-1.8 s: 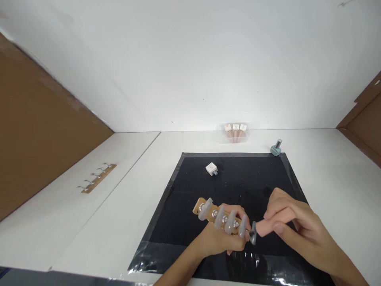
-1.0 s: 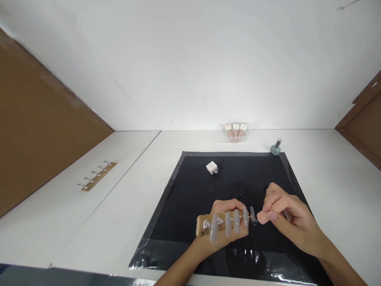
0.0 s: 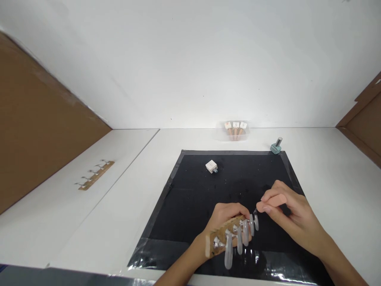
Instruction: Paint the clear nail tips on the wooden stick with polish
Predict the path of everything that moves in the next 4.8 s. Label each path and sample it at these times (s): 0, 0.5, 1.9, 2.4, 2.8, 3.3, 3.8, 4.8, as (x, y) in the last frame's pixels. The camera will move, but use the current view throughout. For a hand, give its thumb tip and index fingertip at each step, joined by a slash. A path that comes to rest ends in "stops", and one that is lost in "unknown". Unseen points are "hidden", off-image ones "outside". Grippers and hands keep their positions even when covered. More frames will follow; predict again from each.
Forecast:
wooden stick with grey painted nail tips: (232, 234) (233, 234) (227, 234) (219, 231) (219, 227) (216, 223) (220, 222) (226, 226)
pink-handled nail polish brush: (270, 203) (271, 202) (278, 203) (278, 198) (276, 207) (279, 210) (277, 218) (273, 221)
left hand: (246, 226)/(249, 226) (247, 228)/(250, 226) (247, 233)/(248, 231) (251, 235)/(247, 234) (250, 235)/(245, 234) (254, 243)/(241, 233) (250, 239)/(242, 233) (249, 237)/(246, 232)
right hand: (262, 204)/(266, 219) (262, 203)/(267, 218) (272, 202)/(270, 216) (276, 199)/(272, 214) (280, 202)/(274, 216) (284, 207)/(276, 222) (277, 213)/(272, 227) (260, 219)/(273, 236)

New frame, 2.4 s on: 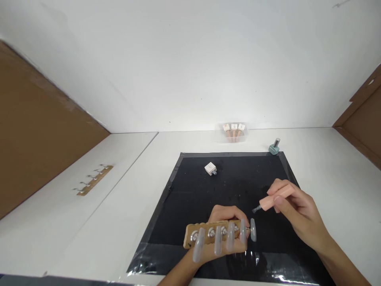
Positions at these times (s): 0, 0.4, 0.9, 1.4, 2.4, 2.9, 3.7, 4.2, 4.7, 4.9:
wooden stick with grey painted nail tips: (218, 233) (218, 229) (215, 225) (219, 224) (225, 228) (228, 232) (227, 226) (221, 219) (220, 215) (219, 213)
pink-handled nail polish brush: (275, 198) (273, 207) (275, 210) (274, 218) (270, 221) (272, 221) (273, 218) (279, 217) (280, 209) (279, 205)
left hand: (250, 236)/(246, 235) (249, 236)/(244, 235) (253, 243)/(240, 234) (249, 240)/(241, 234) (248, 238)/(245, 233) (247, 240)/(246, 236) (248, 239)/(246, 233) (246, 239)/(244, 228) (249, 236)/(241, 227) (251, 236)/(242, 226)
right hand: (273, 199)/(269, 214) (276, 202)/(271, 216) (280, 207)/(273, 221) (274, 213)/(270, 227) (258, 219)/(271, 236) (260, 218)/(271, 234) (263, 216)/(270, 229) (275, 215)/(269, 224) (271, 211)/(268, 220) (267, 209)/(267, 216)

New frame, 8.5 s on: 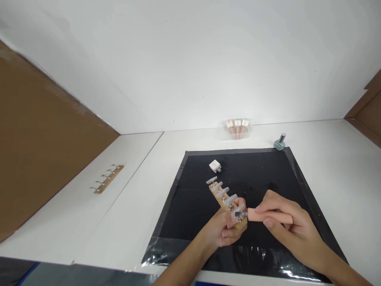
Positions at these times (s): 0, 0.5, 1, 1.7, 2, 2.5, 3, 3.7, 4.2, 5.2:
wooden stick with grey painted nail tips: (225, 199) (227, 201) (232, 206) (233, 210) (231, 217) (231, 221) (233, 222) (232, 219) (226, 212) (227, 211)
pink-handled nail polish brush: (267, 216) (274, 221) (276, 217) (279, 219) (287, 227) (283, 230) (283, 209) (285, 215) (282, 208) (281, 211)
left hand: (238, 220)/(235, 215) (243, 227)/(239, 218) (250, 228)/(245, 220) (256, 234)/(249, 227) (257, 245)/(251, 235) (254, 248)/(250, 236) (254, 240)/(252, 233) (256, 246)/(253, 229) (250, 242)/(248, 227) (254, 243)/(248, 226)
right hand: (260, 215)/(254, 217) (267, 220)/(262, 223) (268, 211)/(268, 219) (271, 207)/(275, 224) (274, 215)/(281, 233) (271, 217)/(280, 236) (273, 205)/(282, 226) (273, 207)/(280, 227) (270, 207)/(272, 222) (269, 211)/(272, 226)

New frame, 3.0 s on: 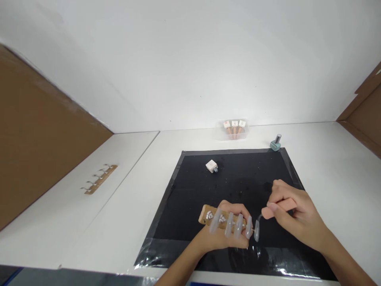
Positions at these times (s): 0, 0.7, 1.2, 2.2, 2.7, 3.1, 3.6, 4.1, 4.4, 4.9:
wooden stick with grey painted nail tips: (229, 222) (228, 218) (222, 212) (223, 211) (222, 211) (221, 210) (222, 207) stops
pink-handled nail polish brush: (277, 208) (279, 213) (276, 207) (275, 210) (276, 210) (272, 217) (270, 218) (268, 221) (271, 215) (270, 217)
left hand: (249, 239)/(247, 232) (251, 245)/(248, 229) (246, 241)/(243, 227) (250, 242)/(243, 225) (252, 238)/(243, 224) (247, 231)/(241, 224) (244, 228)/(242, 222) (243, 227)/(241, 221) (244, 230)/(241, 223) (239, 225)/(236, 223)
right hand: (267, 205)/(276, 225) (268, 206)/(274, 226) (265, 206)/(267, 220) (264, 210)/(266, 224) (265, 208)/(266, 222) (264, 211)/(264, 222) (263, 215)/(262, 222) (261, 218)/(259, 224) (261, 215)/(260, 223) (261, 218)/(259, 223)

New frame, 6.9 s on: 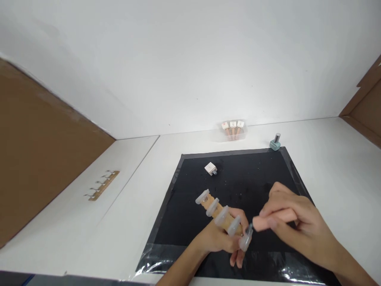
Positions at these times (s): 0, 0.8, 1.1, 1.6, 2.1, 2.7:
wooden stick with grey painted nail tips: (222, 218) (230, 229) (226, 226) (241, 261) outside outside
pink-handled nail polish brush: (273, 219) (283, 178) (289, 183) (313, 245) outside outside
left hand: (246, 244)/(244, 235) (261, 246)/(254, 224) (255, 237)/(253, 219) (277, 280)/(270, 251) outside/(275, 283) outside
right hand: (268, 210)/(267, 221) (277, 180)/(266, 175) (274, 203)/(274, 201) (278, 278)/(299, 268) outside outside

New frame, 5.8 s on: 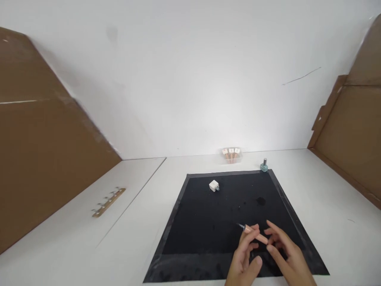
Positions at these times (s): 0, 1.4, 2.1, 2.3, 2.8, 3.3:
wooden stick with clear nail tips: (109, 203) (144, 193) (250, 217) stops
pink-handled nail polish brush: (255, 234) hidden (259, 178) (256, 177) (255, 176) (266, 184)
white square nail polish bottle: (214, 186) (214, 186) (214, 186) (214, 186) (214, 185) (233, 191)
left hand: (258, 257)/(258, 231) (133, 202)/(132, 202) (229, 221)/(231, 208) (208, 192)/(213, 179) (216, 184)/(214, 179) (230, 182)/(234, 176)

